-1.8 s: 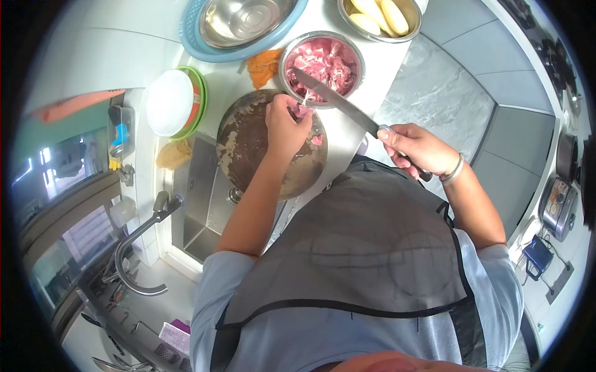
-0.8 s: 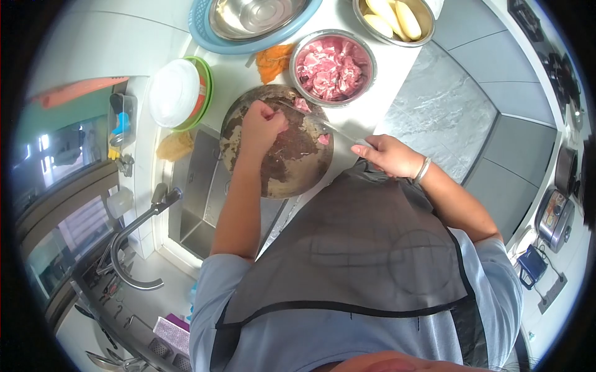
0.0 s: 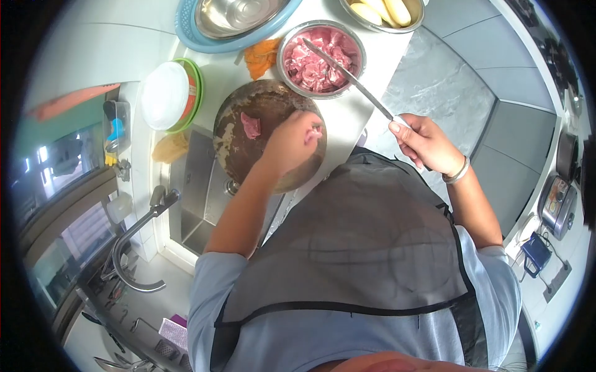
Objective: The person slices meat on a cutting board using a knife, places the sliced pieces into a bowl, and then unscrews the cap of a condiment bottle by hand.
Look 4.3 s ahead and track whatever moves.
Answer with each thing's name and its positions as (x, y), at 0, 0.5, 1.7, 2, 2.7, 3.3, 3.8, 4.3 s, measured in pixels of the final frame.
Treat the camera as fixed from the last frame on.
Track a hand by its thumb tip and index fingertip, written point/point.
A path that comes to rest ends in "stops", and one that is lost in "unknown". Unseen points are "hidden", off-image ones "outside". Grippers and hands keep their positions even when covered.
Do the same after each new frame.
steel cleaver: (352, 80) (378, 61) (309, 91) (289, 114) (278, 122) (261, 114) (264, 117) (285, 122)
chunk of raw meat: (250, 126) (250, 126) (231, 130) (257, 118) stops
left hand: (317, 138)/(315, 128) (323, 98)/(308, 76) (241, 137)/(225, 121) (260, 135)/(250, 127) (264, 111)/(256, 108) (261, 115)/(256, 110) (264, 112)/(258, 108) (258, 115)/(254, 117)
right hand: (391, 123)/(401, 144) (412, 112)/(417, 131) (353, 132)/(366, 143) (328, 143)/(352, 153) (308, 148)/(333, 150) (290, 133)/(313, 136) (288, 136)/(317, 139) (310, 141)/(336, 149)

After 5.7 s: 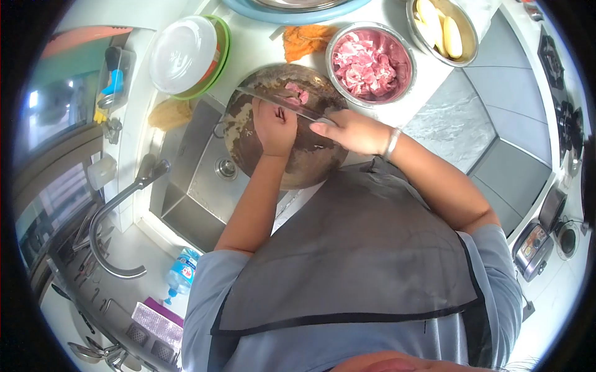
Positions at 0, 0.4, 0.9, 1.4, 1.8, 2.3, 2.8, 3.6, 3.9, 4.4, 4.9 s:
steel cleaver: (283, 103) (319, 117) (299, 117) (286, 112) (303, 127) (289, 125) (317, 129) (324, 136) (297, 132) (313, 132) (275, 122)
chunk of raw meat: (284, 106) (288, 109) (281, 107) (283, 117) (277, 114) stops
left hand: (289, 104)/(287, 95) (282, 107)/(277, 111) (285, 106)/(279, 107) (278, 115)/(273, 113) (280, 116)/(279, 114) (283, 118)/(277, 107) (278, 119)/(271, 120) (275, 119)/(271, 122) (279, 121)/(273, 121) (273, 120)/(268, 123) (279, 121)/(273, 122)
right hand: (311, 126)/(336, 137) (356, 148)/(374, 161) (334, 145)/(359, 157) (321, 131)/(346, 144) (337, 156)/(362, 164) (320, 152)/(345, 154) (351, 155)/(376, 167) (358, 160)/(378, 174) (329, 157)/(355, 167) (344, 155)/(367, 167) (302, 148)/(326, 153)

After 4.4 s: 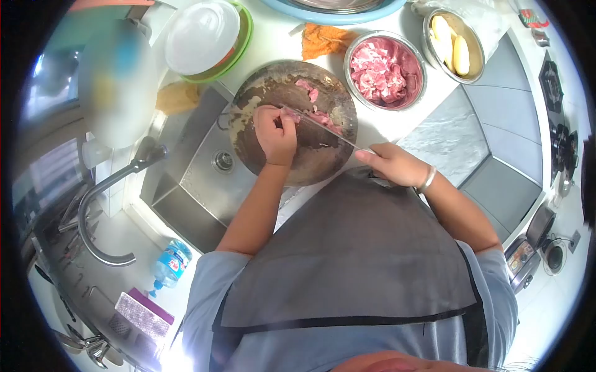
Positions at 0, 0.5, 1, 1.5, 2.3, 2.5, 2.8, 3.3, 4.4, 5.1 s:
steel cleaver: (326, 129) (289, 116) (332, 139) (286, 119) (302, 128) (287, 121) (336, 143) (311, 141) (328, 151) (292, 127)
right hand: (356, 153)/(374, 169) (315, 143)/(334, 152) (361, 164)/(378, 179) (311, 144)/(333, 151) (327, 154)/(346, 169) (315, 149)/(335, 160) (371, 168)/(383, 191) (335, 168)/(354, 180) (347, 177)/(362, 196) (316, 157)/(334, 174)

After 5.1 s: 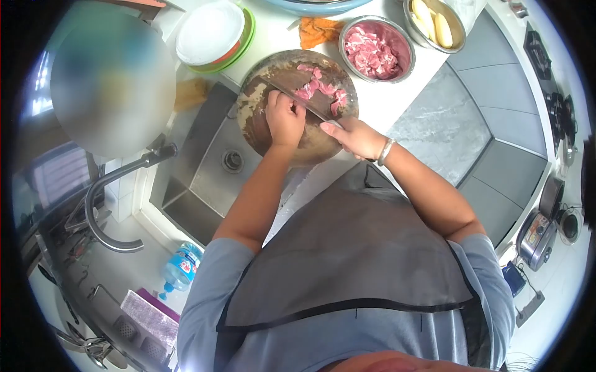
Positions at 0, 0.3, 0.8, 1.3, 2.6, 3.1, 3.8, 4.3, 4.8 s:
steel cleaver: (298, 100) (328, 119) (322, 115) (304, 110) (402, 120) (417, 128) (447, 119) (404, 115) (298, 103)
chunk of raw meat: (298, 98) (293, 98) (293, 99) (291, 98) (339, 97) (325, 104) (345, 36) hidden hidden
left hand: (296, 103)/(292, 99) (293, 100)/(288, 101) (292, 103)/(287, 102) (293, 105)/(287, 104) (348, 101)/(338, 82) (335, 110)/(327, 93) (344, 5)/(349, 2) (267, 73)/(258, 69) (243, 120)/(249, 102)
right hand: (323, 122)/(342, 143) (351, 140)/(368, 163) (349, 135)/(365, 158) (325, 129)/(341, 149) (410, 157)/(409, 167) (420, 165)/(417, 174) (444, 158)/(438, 168) (416, 163)/(424, 155) (336, 125)/(338, 113)

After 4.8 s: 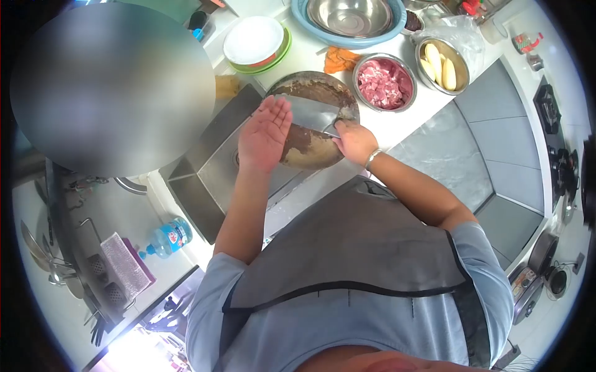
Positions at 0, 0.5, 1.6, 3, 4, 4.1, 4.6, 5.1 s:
steel cleaver: (309, 113) (322, 127) (295, 106) stops
red bottle cap: hidden hidden hidden (529, 31) (512, 60) (508, 63) stops
condiment bottle with red handle: hidden hidden (530, 40) (530, 40) (530, 40) (530, 40) (530, 40) (529, 56)
left hand: (263, 110)/(271, 99) (333, 96)/(337, 86) (407, 72)/(401, 71) (425, 45)/(419, 41) (429, 48)/(421, 45) (429, 43)/(422, 41) (418, 53)/(408, 50) (400, 71)/(391, 69)
right hand: (337, 139)/(341, 129) (347, 145)/(344, 135) (539, 32)/(542, 38) (536, 33)/(533, 29) (518, 56)/(521, 58) (515, 61)/(518, 63) (529, 36)/(527, 31) (536, 52)/(535, 52)

